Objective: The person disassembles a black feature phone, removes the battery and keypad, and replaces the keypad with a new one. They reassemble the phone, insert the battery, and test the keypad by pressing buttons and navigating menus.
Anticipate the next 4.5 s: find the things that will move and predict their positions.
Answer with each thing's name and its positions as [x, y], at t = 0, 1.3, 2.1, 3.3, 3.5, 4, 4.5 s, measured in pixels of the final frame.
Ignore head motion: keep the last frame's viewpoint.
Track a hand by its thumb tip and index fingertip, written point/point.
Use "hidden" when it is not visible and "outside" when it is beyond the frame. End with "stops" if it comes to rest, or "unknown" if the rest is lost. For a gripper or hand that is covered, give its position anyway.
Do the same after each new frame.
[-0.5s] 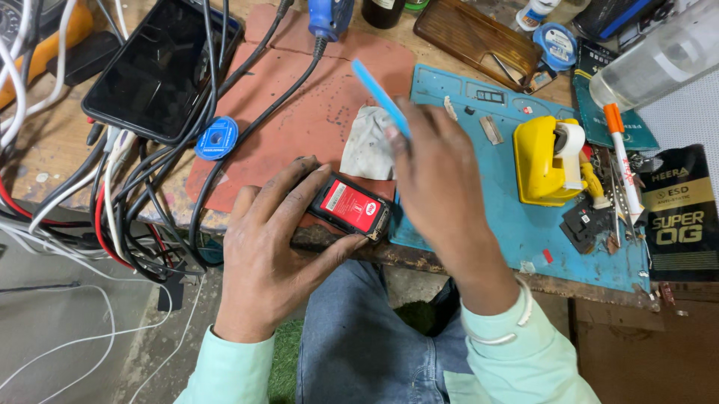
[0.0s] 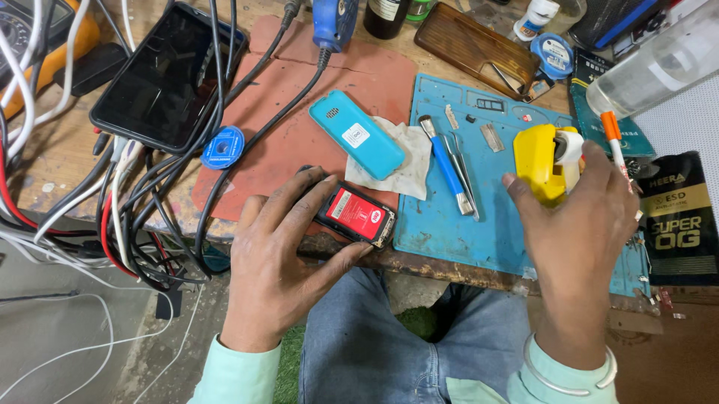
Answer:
yellow tape dispenser: [546, 163] [431, 89] [396, 76] stops
left hand: [359, 251]/[332, 176] [360, 248]/[326, 173] [369, 259]/[371, 230] [341, 266]/[351, 237] [337, 268]/[345, 239] [347, 271]/[344, 240] [353, 271]/[354, 237]
right hand: [509, 180]/[582, 144] [431, 122]/[484, 36] [501, 211]/[512, 202] [549, 198]/[551, 186] [551, 202]/[552, 190] [510, 189]/[514, 181] [364, 186]/[365, 184]

